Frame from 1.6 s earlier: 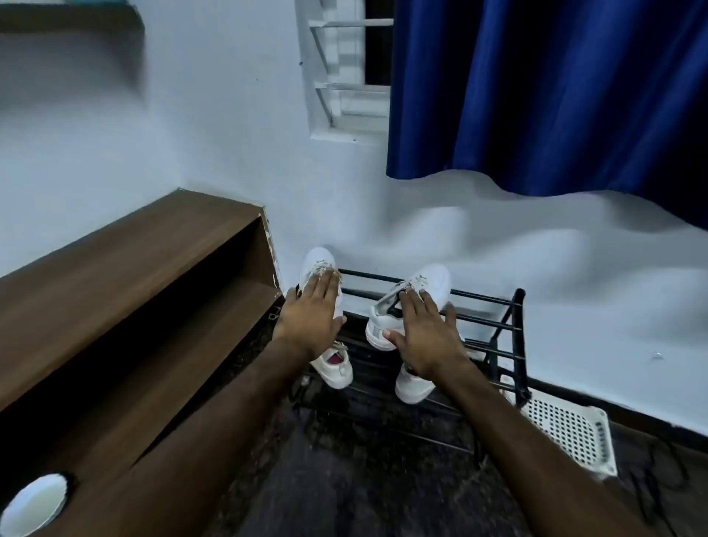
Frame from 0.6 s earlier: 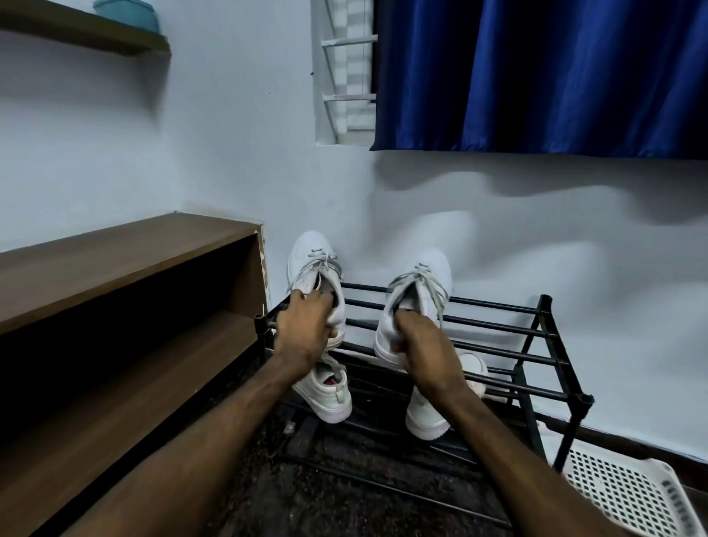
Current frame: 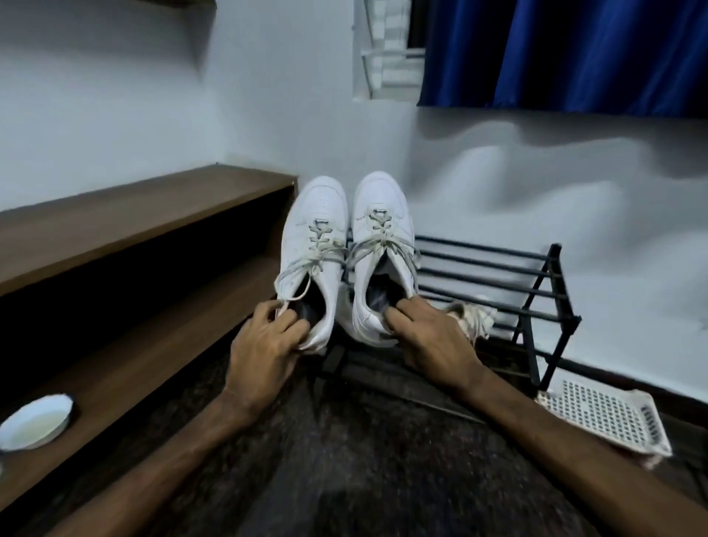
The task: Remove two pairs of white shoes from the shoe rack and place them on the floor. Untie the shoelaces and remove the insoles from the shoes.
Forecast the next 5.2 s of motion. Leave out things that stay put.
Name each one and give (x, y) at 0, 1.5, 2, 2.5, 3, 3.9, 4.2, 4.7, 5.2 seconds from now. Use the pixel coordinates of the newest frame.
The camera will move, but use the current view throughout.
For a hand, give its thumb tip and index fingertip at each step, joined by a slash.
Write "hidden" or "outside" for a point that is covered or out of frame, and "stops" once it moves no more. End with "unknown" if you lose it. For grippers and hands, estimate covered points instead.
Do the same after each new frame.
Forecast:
bright white lace-up sneaker: (313, 260) (268, 485) stops
bright white lace-up sneaker: (382, 255) (320, 483) stops
small off-white sneaker: (352, 317) (352, 317) (346, 315) (377, 352) (390, 505) stops
small off-white sneaker: (470, 321) (470, 321) (457, 334) (450, 354) (440, 510) (443, 519) (443, 519) (443, 510) (441, 490)
left hand: (296, 342)/(297, 337) (355, 358)/(358, 332) (361, 338)/(352, 320) (382, 377)/(377, 371) outside outside/(386, 535) (418, 471)/(411, 470) (437, 533)/(429, 511) (432, 489)/(429, 489)
right hand: (402, 329)/(397, 323) (408, 347)/(419, 317) (419, 350)/(436, 328) (440, 387)/(446, 378) outside outside/(459, 536) (517, 467)/(502, 468) outside (443, 510)/(444, 499)

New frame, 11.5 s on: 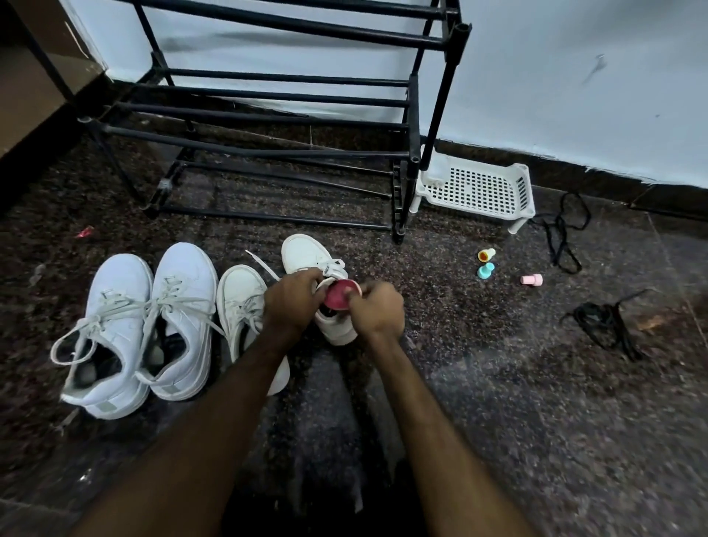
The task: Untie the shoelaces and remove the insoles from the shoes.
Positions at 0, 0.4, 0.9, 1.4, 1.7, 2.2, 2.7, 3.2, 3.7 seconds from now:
red insole: (341, 295) (367, 321) (452, 328) (415, 322) (429, 321) (412, 325) stops
left hand: (331, 283)/(319, 282) (342, 287)/(328, 285) (339, 280)/(330, 276) (339, 287)/(334, 281) (326, 267)/(322, 266) (263, 357)/(237, 304) (263, 317)/(248, 304) (265, 317)/(253, 317) (270, 318)/(256, 317)
right hand: (348, 286)/(352, 295) (388, 339)/(389, 345) (490, 371)/(487, 375) (432, 374)/(428, 373) (437, 348)/(443, 342) (259, 357)/(282, 332) (291, 333)/(288, 324) (274, 334)/(285, 323) (278, 324)/(284, 317)

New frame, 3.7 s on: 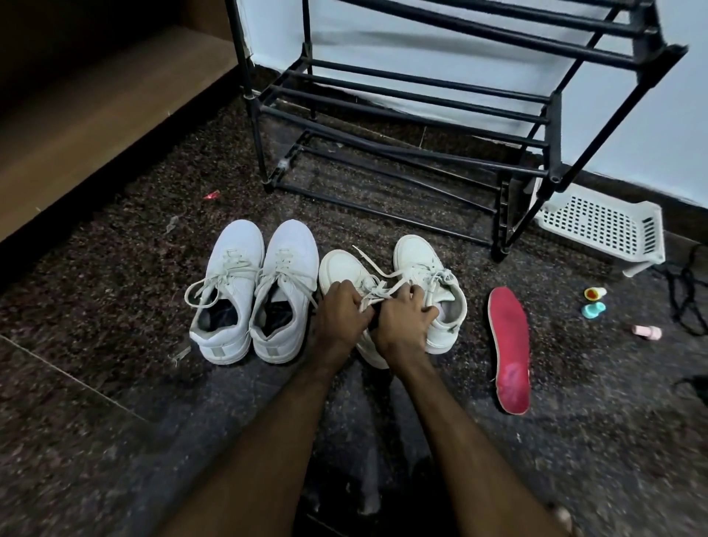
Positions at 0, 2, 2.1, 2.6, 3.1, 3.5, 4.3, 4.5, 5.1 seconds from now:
red insole: (510, 349) (510, 349) (510, 349) (510, 349) (510, 349) (510, 349) (526, 360) (568, 395) (594, 401)
red insole: hidden hidden (383, 310) (393, 324) (521, 321) (491, 361) (488, 350) (517, 352) (562, 389)
left hand: (372, 308)/(360, 304) (372, 299)/(358, 296) (371, 301)/(358, 296) (367, 305)/(355, 296) (361, 282)/(346, 282) (458, 309)/(498, 342) (488, 351)/(475, 344) (513, 352)/(501, 341) (550, 394)/(541, 386)
right hand: (382, 316)/(385, 310) (375, 308)/(390, 304) (383, 297)/(396, 306) (399, 315)/(421, 334) (553, 330)/(537, 320) (509, 378)/(498, 368) (530, 372)/(543, 378) (577, 409)/(585, 415) (606, 417)/(622, 427)

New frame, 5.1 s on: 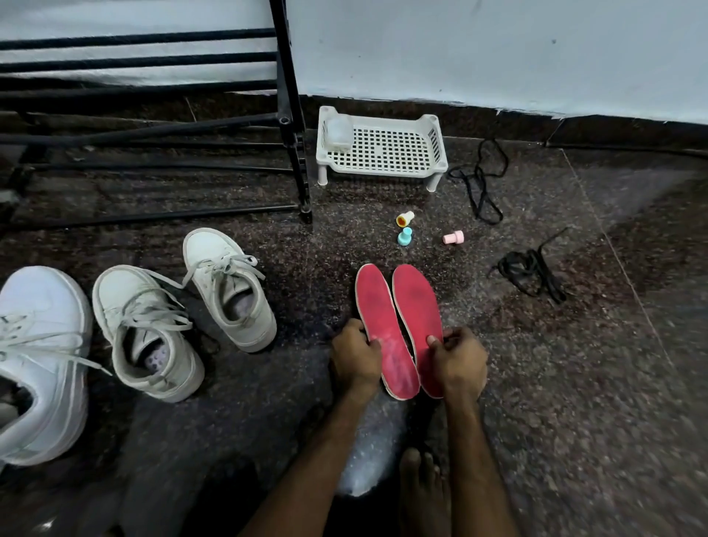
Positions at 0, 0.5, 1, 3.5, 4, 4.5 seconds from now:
bright white lace-up sneaker: (39, 363) (39, 363) (41, 357) (111, 330) (115, 332) (115, 337)
red insole: (419, 326) (402, 318) stops
red insole: (384, 330) (346, 321) stops
left hand: (379, 339)/(370, 334) (320, 301)/(320, 304) outside (82, 380)/(84, 385) (76, 393)/(94, 388) (76, 391)/(69, 402)
right hand: (430, 337)/(444, 339) (366, 298)/(374, 293) outside unknown

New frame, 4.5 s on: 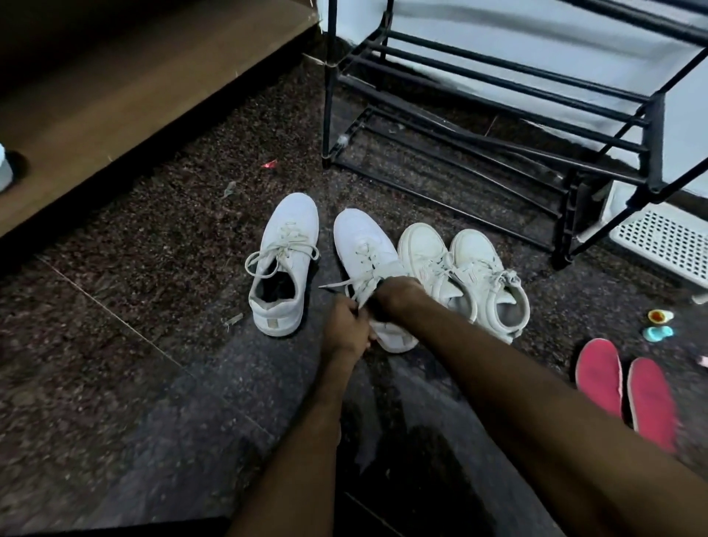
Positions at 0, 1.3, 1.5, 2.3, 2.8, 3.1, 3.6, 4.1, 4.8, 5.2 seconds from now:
black insole: hidden hidden hidden hidden hidden hidden hidden (393, 312) (403, 303) (407, 301)
left hand: (364, 306)/(361, 311) (369, 306)/(358, 303) (370, 305)/(360, 306) (370, 304)/(353, 293) (365, 310)/(366, 301) (374, 310)/(373, 306) (379, 316)/(374, 312) (380, 314)/(368, 316) (394, 314)/(390, 317) (391, 296)/(385, 295)
right hand: (378, 307)/(380, 297) (374, 317)/(373, 292) (372, 315)/(368, 295) (387, 303)/(389, 296) (375, 301)/(388, 295) (375, 305)/(386, 295) (372, 304)/(382, 297) (377, 300)/(392, 294) (402, 294)/(406, 292) (416, 308)/(408, 298)

